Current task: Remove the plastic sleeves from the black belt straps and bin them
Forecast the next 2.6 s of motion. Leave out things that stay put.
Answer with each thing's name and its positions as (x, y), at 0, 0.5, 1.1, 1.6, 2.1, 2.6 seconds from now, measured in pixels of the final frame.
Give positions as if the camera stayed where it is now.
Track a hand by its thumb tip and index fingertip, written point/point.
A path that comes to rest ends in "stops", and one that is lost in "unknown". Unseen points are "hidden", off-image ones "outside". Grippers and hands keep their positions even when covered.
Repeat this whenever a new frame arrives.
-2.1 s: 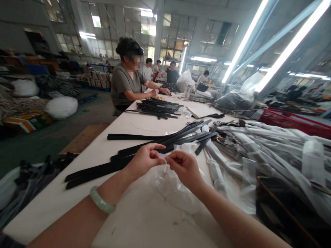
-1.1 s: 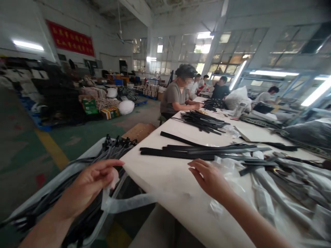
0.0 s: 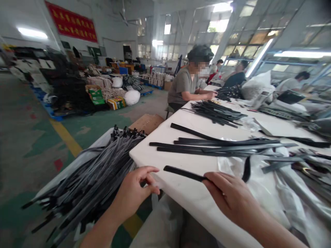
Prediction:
translucent plastic sleeve: (158, 205) (184, 209) stops
black belt strap: (245, 176) (275, 193) (275, 196) (276, 198) (274, 196) (281, 198)
left hand: (156, 187)/(158, 173) (178, 187)/(182, 174) (178, 186)/(182, 174) (178, 187)/(183, 175) (179, 187)/(183, 175) (184, 186)/(188, 180)
right hand: (205, 182)/(202, 181) (235, 207)/(236, 215) (236, 211)/(237, 219) (235, 214)/(241, 226) (235, 215)/(241, 226) (239, 216)/(249, 231)

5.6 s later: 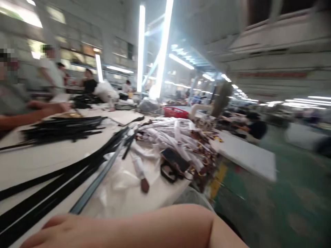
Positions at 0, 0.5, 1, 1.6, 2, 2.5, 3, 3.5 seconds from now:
translucent plastic sleeve: hidden (27, 246) outside hidden outside (48, 240) outside outside
black belt strap: hidden (42, 228) (51, 238) (76, 224) (73, 222) (68, 210) (43, 247) (59, 237)

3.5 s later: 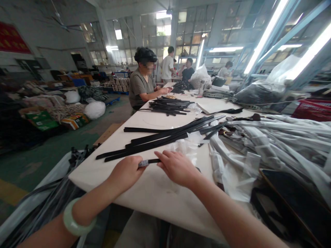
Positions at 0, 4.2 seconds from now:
left hand: (147, 165)/(142, 170) (160, 132)/(159, 136)
right hand: (158, 164)/(156, 155) (184, 146)/(181, 139)

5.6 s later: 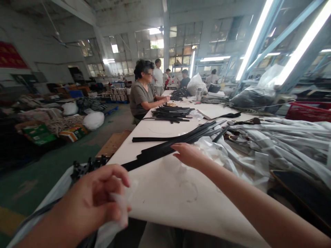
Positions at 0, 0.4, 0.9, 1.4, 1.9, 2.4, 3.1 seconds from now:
translucent plastic sleeve: hidden (163, 183) (165, 183) (164, 184) (164, 186) (161, 183) (155, 187)
black belt strap: hidden (190, 140) (198, 141) (200, 140) (199, 142) (198, 143) (182, 155)
right hand: (176, 154)/(173, 148) (178, 153)/(174, 153) (178, 155)/(174, 157) (178, 153)/(175, 154) (176, 157)/(175, 159) (174, 162)/(170, 157) (181, 152)/(184, 156)

